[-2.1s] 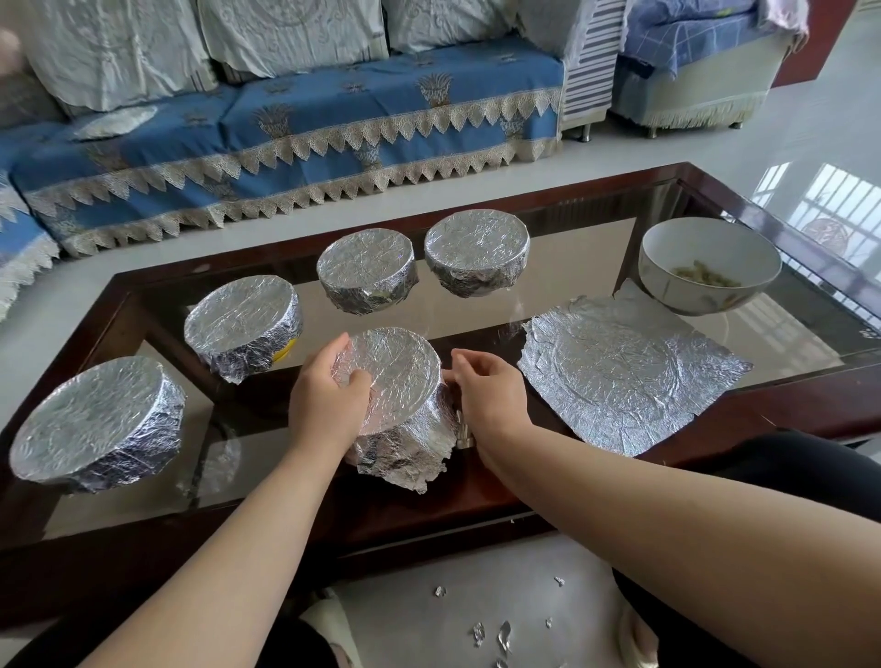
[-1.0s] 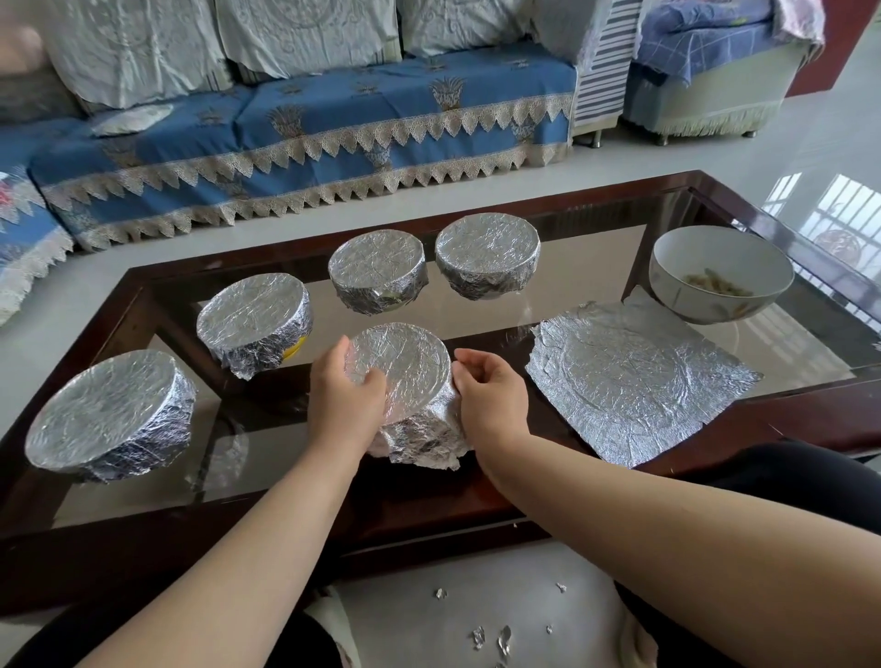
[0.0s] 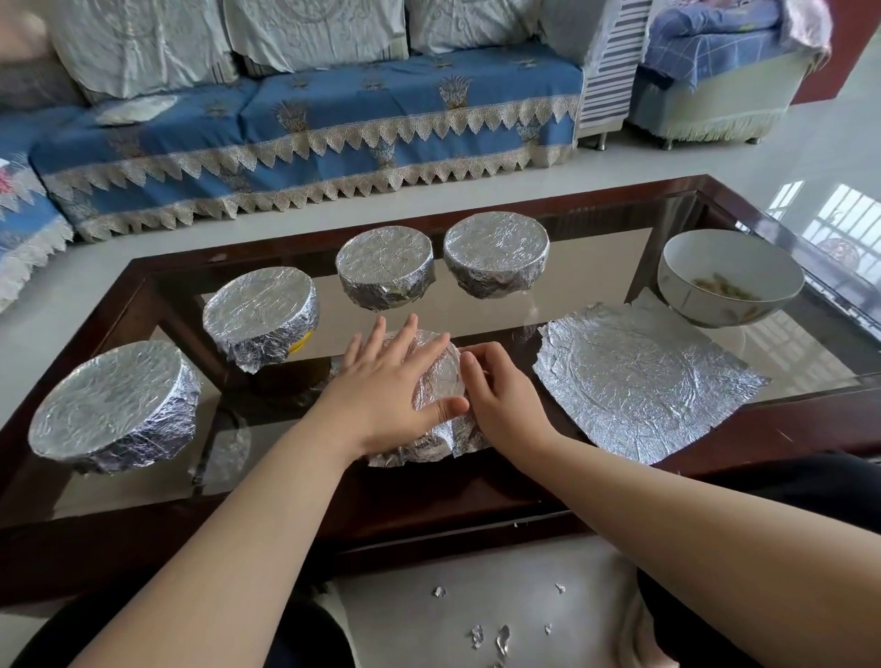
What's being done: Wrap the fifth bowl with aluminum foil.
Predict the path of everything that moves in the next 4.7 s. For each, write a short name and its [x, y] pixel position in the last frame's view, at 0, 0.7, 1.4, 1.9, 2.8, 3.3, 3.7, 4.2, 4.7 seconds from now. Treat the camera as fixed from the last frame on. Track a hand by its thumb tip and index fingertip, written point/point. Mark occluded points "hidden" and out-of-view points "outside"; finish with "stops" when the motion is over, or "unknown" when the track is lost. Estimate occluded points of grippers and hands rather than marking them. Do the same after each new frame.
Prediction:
left hand: [466, 404]/[449, 327] [465, 402]/[452, 331] [463, 398]/[449, 329] [456, 381]/[443, 326] [445, 367]/[430, 321] [443, 367]/[430, 320] [447, 367]/[430, 321] [447, 367]/[430, 320] [437, 355]/[420, 319]
right hand: [463, 355]/[459, 360] [468, 358]/[468, 374] [466, 361]/[463, 354] [473, 370]/[461, 368] [465, 363]/[459, 366] [465, 370]/[455, 369] [460, 369]/[460, 369] [471, 404]/[441, 404] [443, 374]/[452, 377]

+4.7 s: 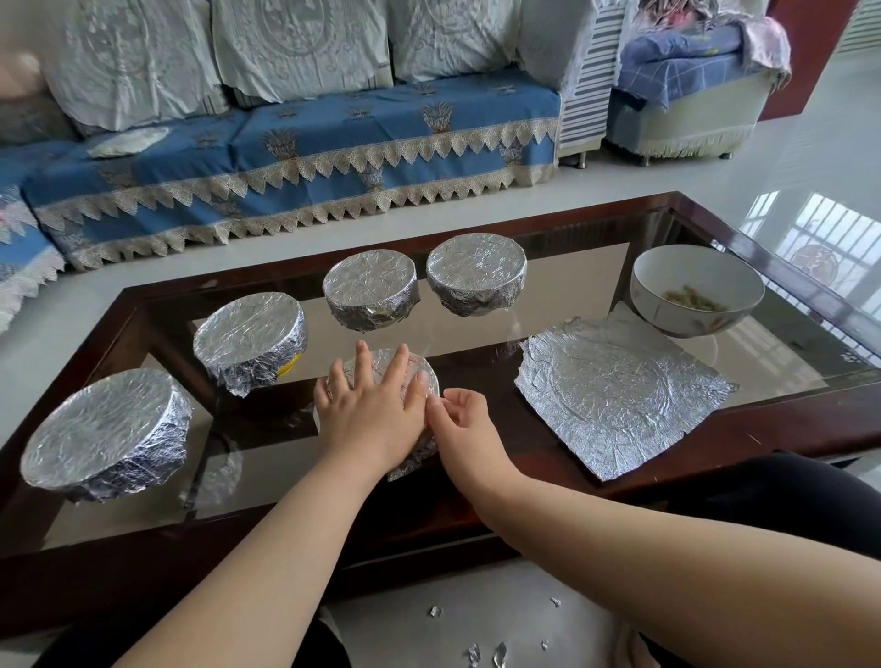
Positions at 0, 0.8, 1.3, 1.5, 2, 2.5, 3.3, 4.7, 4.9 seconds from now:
left hand: [420, 373]/[403, 338] [412, 397]/[395, 353] [411, 392]/[393, 353] [413, 388]/[392, 354] [410, 388]/[391, 354] [410, 386]/[389, 353] [402, 379]/[385, 350] [431, 417]/[408, 354] [430, 415]/[409, 352]
right hand: [426, 391]/[436, 393] [435, 394]/[427, 412] [439, 380]/[438, 407] [440, 380]/[439, 406] [437, 393]/[424, 391] [428, 397]/[425, 391] [436, 385]/[428, 406] [439, 385]/[431, 398] [434, 391]/[425, 390]

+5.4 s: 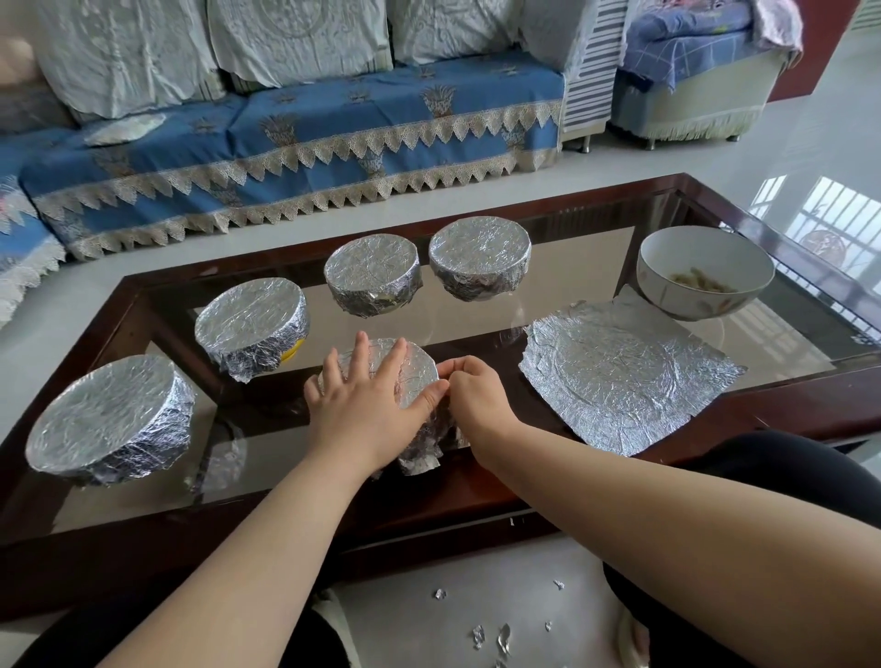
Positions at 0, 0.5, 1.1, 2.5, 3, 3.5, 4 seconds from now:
left hand: [442, 381]/[401, 335] [435, 381]/[394, 338] [419, 382]/[412, 339] [414, 366]/[403, 328] [414, 373]/[399, 335] [412, 372]/[398, 334] [404, 365]/[392, 336]
right hand: [455, 387]/[432, 376] [439, 371]/[426, 372] [446, 377]/[440, 385] [437, 386]/[426, 385] [441, 380]/[431, 406] [439, 384]/[430, 388] [440, 394]/[434, 381]

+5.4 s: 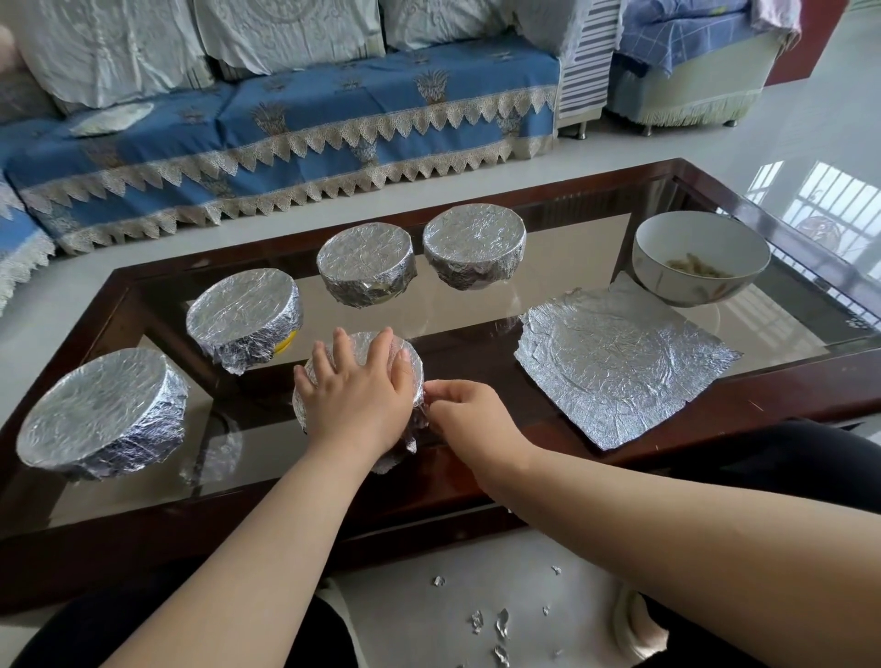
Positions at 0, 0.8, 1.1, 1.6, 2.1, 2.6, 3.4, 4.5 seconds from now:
foil-covered bowl: [361, 394] [358, 393] [358, 393] [357, 391] [380, 385] stops
left hand: [397, 353]/[385, 326] [396, 352]/[383, 327] [395, 348]/[382, 325] [394, 347]/[382, 325] [399, 360]/[365, 328] [395, 359]/[378, 328] [395, 357]/[386, 332] [397, 355]/[385, 331]
right hand: [440, 422]/[407, 419] [423, 407]/[412, 399] [402, 369]/[407, 393] [401, 379]/[405, 392] [432, 327]/[432, 355] [434, 348]/[435, 382] [434, 349]/[433, 344] [415, 348]/[415, 345]

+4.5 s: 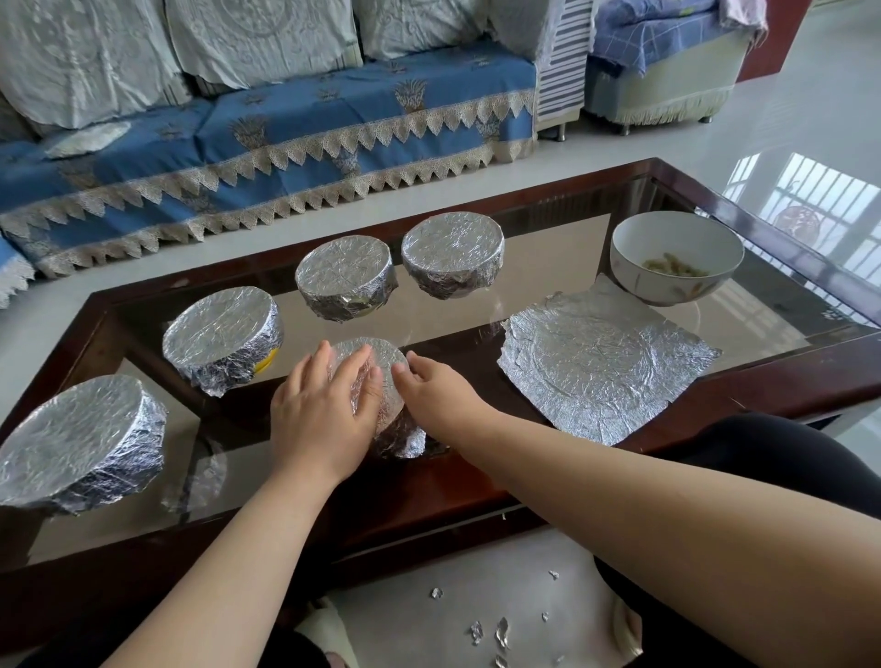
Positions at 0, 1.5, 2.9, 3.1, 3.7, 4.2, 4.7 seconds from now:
left hand: [376, 371]/[365, 346] [388, 385]/[363, 352] [389, 373]/[354, 344] [385, 378]/[354, 349] [371, 369]/[349, 352] [368, 370]/[352, 350] [376, 364]/[336, 343]
right hand: [395, 362]/[397, 358] [420, 374]/[416, 384] [401, 339]/[403, 371] [424, 353]/[397, 367] [422, 389]/[410, 388] [408, 404]/[411, 392] [414, 360]/[404, 385]

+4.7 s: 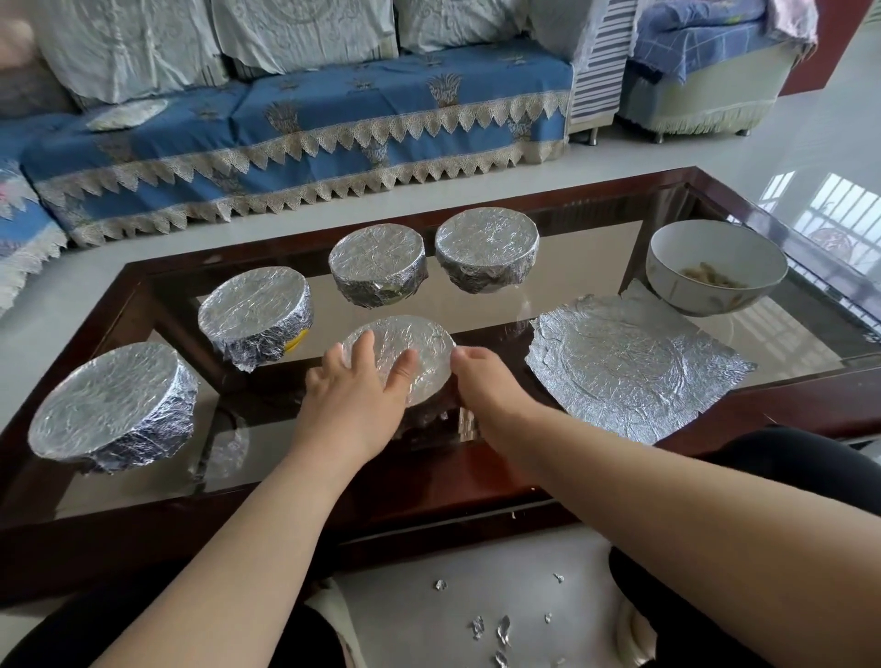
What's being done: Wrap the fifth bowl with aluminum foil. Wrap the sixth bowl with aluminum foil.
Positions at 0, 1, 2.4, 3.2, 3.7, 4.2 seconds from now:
foil-covered bowl: [399, 370] [403, 366] [406, 362] [404, 334] [414, 325] [418, 324]
white bowl with food: [716, 266] [716, 266] [716, 266] [716, 266] [716, 266] [699, 239]
left hand: [409, 350]/[368, 328] [439, 376]/[362, 314] [440, 382]/[360, 316] [423, 371]/[356, 285] [435, 360]/[367, 273] [432, 307]/[390, 259]
right hand: [445, 350]/[433, 375] [439, 348]/[451, 359] [438, 377]/[435, 381] [470, 336]/[457, 342] [631, 254]/[621, 278] [645, 264]/[636, 265]

